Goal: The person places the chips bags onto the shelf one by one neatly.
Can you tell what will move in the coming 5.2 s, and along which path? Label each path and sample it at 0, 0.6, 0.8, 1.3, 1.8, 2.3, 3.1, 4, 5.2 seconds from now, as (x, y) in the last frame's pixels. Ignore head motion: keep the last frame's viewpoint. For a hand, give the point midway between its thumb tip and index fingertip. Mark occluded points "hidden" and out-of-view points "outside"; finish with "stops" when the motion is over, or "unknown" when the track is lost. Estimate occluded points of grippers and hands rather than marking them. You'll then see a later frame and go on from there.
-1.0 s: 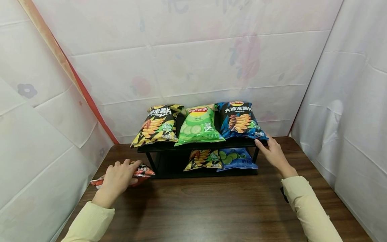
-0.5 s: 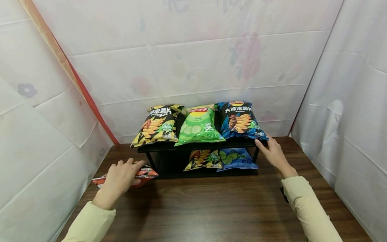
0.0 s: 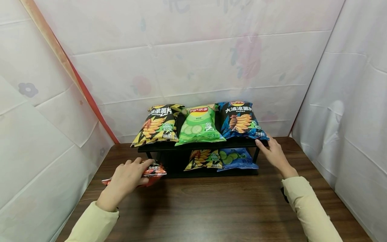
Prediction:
red and black chips bag: (137, 173) (152, 170) (159, 168) (162, 166) (165, 165) (165, 163) (168, 163) stops
left hand: (146, 172) (158, 170) (161, 169) (165, 167) (168, 166) (167, 165) (170, 166) (170, 170) (170, 164)

